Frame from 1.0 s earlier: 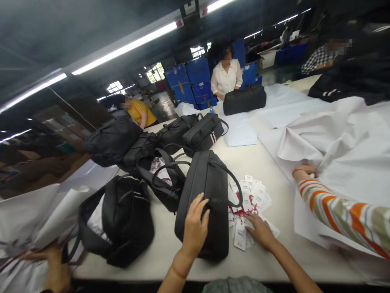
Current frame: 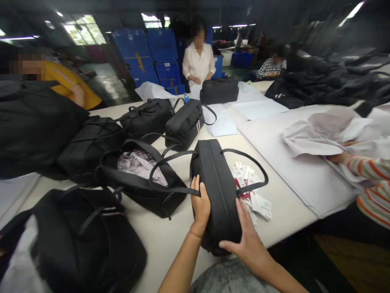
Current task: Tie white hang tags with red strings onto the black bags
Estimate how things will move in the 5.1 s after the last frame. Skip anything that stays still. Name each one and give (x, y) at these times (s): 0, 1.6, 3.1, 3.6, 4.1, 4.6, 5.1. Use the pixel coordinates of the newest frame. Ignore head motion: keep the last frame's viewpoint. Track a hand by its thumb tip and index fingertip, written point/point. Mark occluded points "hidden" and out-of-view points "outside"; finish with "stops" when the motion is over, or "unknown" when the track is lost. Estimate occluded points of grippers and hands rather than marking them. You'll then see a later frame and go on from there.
black bag with striped trim: (216, 195) (286, 181) hidden (208, 215) (200, 205) (225, 198) (224, 197)
left hand: (201, 183)/(199, 175) outside (116, 189)/(117, 186) (174, 229)/(164, 223) (182, 225)/(174, 218) (242, 227)/(250, 218) (233, 189)/(235, 181)
right hand: (225, 238)/(240, 201) (293, 157)/(289, 133) unknown

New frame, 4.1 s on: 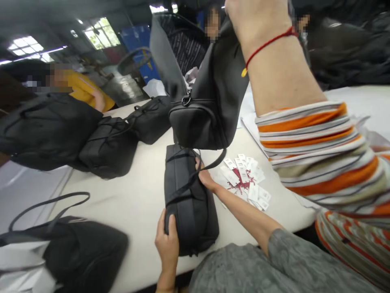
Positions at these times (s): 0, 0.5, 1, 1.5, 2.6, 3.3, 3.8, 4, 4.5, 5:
bunch of white tags with red strings: (244, 182) (244, 182) (245, 182) (246, 186) (238, 203) (237, 203) (234, 200) (233, 198) (233, 201) (233, 191)
single white hang tag with red string: hidden hidden hidden hidden hidden (248, 200) (243, 198) (239, 202) (240, 207) (283, 235)
left hand: (170, 217)/(166, 210) (222, 224)/(230, 216) (228, 186)/(232, 178) (239, 188)/(238, 186) (232, 203)/(231, 206) (229, 188)/(227, 187) (224, 185)/(223, 188) (222, 185)/(222, 188) (225, 185)/(224, 189) (226, 175)/(225, 178)
right hand: (188, 176)/(185, 171) (246, 192)/(244, 191) (240, 187)/(239, 188) (245, 185)/(243, 187) (229, 203)/(232, 202) (250, 198)/(245, 195) (241, 206)/(242, 195) (237, 211)/(239, 197) (244, 208)/(241, 209) (270, 215)/(264, 216)

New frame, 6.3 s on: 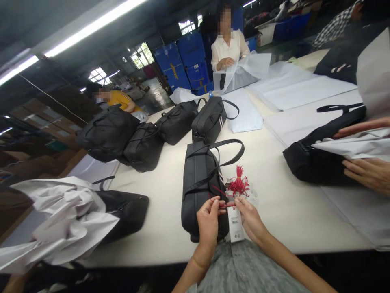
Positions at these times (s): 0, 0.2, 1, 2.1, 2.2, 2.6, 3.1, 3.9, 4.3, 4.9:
single white hang tag with red string: (235, 221) (224, 215) (224, 201) (215, 182) (215, 182) (215, 182) (215, 184) stops
left hand: (218, 199)/(218, 197) (207, 196)/(206, 192) (205, 181)/(207, 181) (211, 192)/(216, 191) (211, 192)/(216, 192) (212, 193)/(218, 190) (214, 192)/(217, 190) (210, 190)/(214, 179) (210, 186)/(210, 184) (213, 190)/(214, 189)
right hand: (235, 198)/(234, 202) (226, 193)/(226, 194) (211, 186)/(206, 185) (213, 190)/(211, 190) (212, 190)/(211, 190) (215, 188)/(214, 187) (221, 184)/(221, 183) (213, 185)/(212, 186) (214, 187)/(213, 188) (214, 188)/(215, 189)

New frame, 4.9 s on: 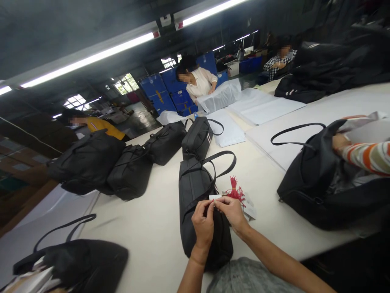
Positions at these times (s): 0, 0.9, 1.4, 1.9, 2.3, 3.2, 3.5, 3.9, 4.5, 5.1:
single white hang tag with red string: (215, 199) (216, 200) (211, 204) (214, 198) (215, 197) (216, 196) (216, 196) (217, 196) (222, 192) (215, 191)
left hand: (212, 204)/(214, 203) (212, 205)/(213, 206) (209, 203)/(209, 204) (209, 205)/(212, 205) (212, 205)/(208, 206) (214, 208)/(212, 209) (212, 205)/(210, 207) (212, 206)/(212, 208) (204, 205)/(206, 206) (202, 203)/(200, 207)
right hand: (214, 201)/(214, 203) (217, 209)/(212, 206) (209, 204)/(209, 202) (210, 204)/(210, 204) (210, 204)/(211, 204) (212, 205)/(212, 205) (213, 205)/(212, 205) (213, 205)/(212, 205) (211, 207)/(206, 208) (207, 208)/(205, 212)

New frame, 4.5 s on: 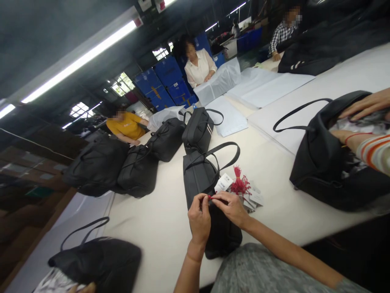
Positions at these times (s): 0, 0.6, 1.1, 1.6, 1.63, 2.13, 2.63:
single white hang tag with red string: (224, 183) (217, 183) (216, 184) (217, 184) (217, 183) (225, 191) (234, 218)
left hand: (207, 198)/(209, 198) (204, 196)/(203, 200) (214, 205)/(215, 203) (209, 202)/(209, 214) (208, 201)/(209, 214) (208, 204)/(213, 203) (223, 197)/(216, 185)
right hand: (213, 200)/(209, 200) (210, 200)/(208, 204) (215, 204)/(216, 209) (217, 206)/(216, 210) (218, 205)/(217, 209) (217, 189)/(220, 181) (231, 215)/(234, 215)

